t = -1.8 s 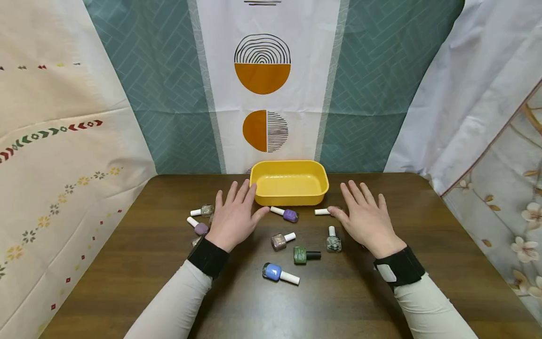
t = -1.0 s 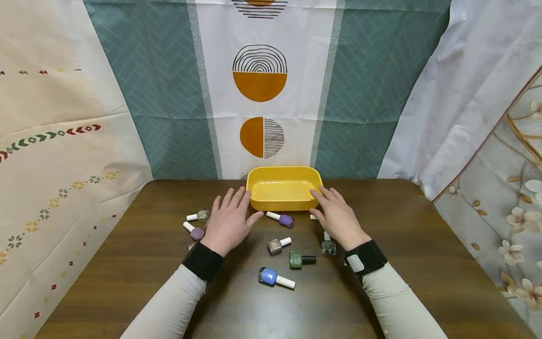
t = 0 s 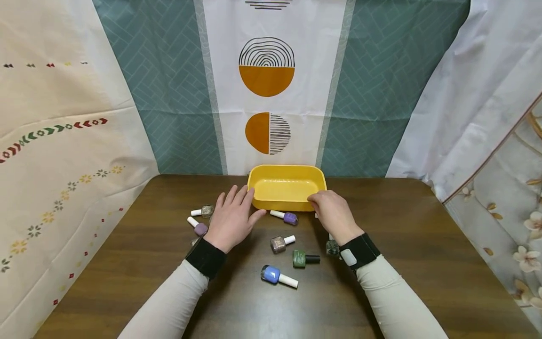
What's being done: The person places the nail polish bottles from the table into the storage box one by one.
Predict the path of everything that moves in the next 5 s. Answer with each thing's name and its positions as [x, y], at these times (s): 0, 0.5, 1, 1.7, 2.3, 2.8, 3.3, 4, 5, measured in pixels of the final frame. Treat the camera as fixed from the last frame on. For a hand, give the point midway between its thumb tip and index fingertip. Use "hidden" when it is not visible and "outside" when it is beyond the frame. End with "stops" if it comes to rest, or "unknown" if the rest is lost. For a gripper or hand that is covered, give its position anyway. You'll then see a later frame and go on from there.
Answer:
black nail polish bottle with white cap: hidden hidden hidden [228, 227] [230, 229] [231, 228] [231, 230] [234, 226] [257, 193]
right hand: [308, 204] [302, 209] stops

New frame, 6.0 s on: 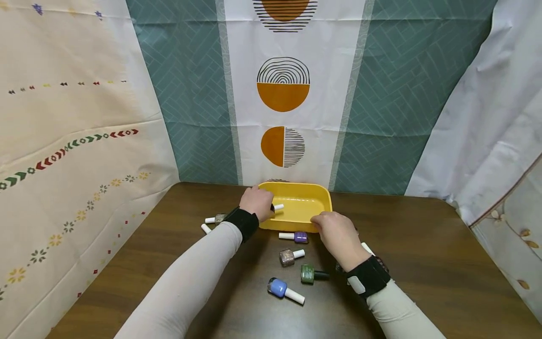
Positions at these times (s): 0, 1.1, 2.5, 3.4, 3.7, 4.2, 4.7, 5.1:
left hand: [267, 211] [266, 211] [258, 202] [222, 214] [215, 214] [207, 217] stops

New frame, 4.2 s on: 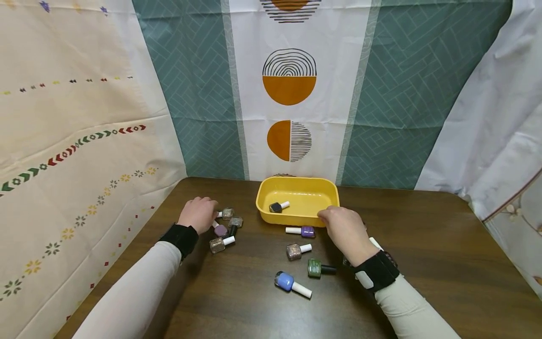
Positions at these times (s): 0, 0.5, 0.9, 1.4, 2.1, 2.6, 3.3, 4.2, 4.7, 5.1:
gold glitter nail polish bottle with white cap: [226, 213] [226, 213] [227, 212] [229, 211] [231, 208] [236, 205] [251, 197] [280, 198] [284, 201] [286, 204]
left hand: [213, 212] [215, 216] [216, 215] [217, 215] [219, 214] [223, 210] [240, 202] [269, 203] [275, 205] [277, 208]

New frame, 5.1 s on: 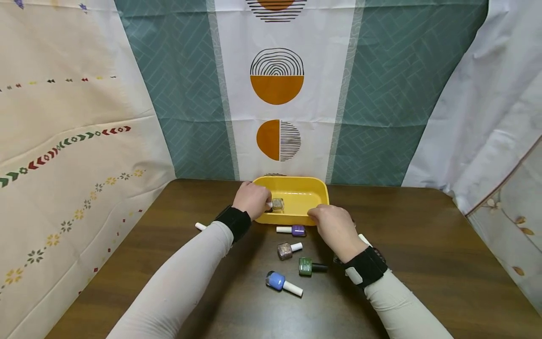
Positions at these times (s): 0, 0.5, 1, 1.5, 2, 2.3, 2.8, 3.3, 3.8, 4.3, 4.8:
left hand: [267, 208] [267, 210] [267, 211] [264, 196] [254, 192] [241, 197] [229, 213] [226, 221] stops

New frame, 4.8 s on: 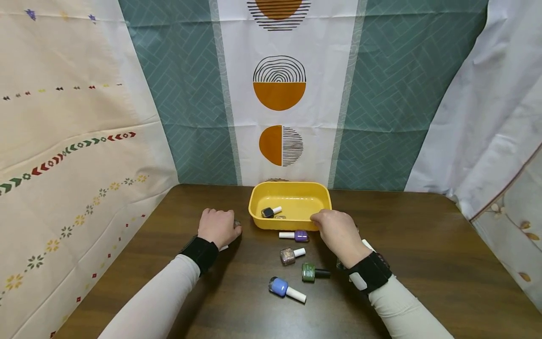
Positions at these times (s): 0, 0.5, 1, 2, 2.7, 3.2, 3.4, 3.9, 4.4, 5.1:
gray glitter nail polish bottle with black cap: [236, 224] [239, 210] [256, 200] [275, 198] [278, 199] [278, 200] [278, 200] [278, 202] [272, 204] [272, 204]
left hand: [231, 228] [234, 212] [251, 203] [271, 200] [273, 200] [273, 200] [272, 201] [273, 203] [270, 200] [270, 195]

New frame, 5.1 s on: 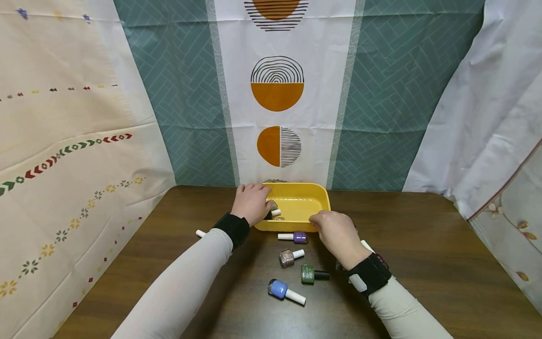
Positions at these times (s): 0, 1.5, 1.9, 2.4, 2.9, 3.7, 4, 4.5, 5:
mauve nail polish bottle with white cap: [202, 234] [202, 234] [202, 234] [202, 234] [209, 239] [210, 239] [210, 239] [212, 238] [216, 233]
left hand: [269, 196] [231, 224] [213, 227] [202, 230] [200, 235] [198, 238] [199, 239] [200, 240] [204, 235]

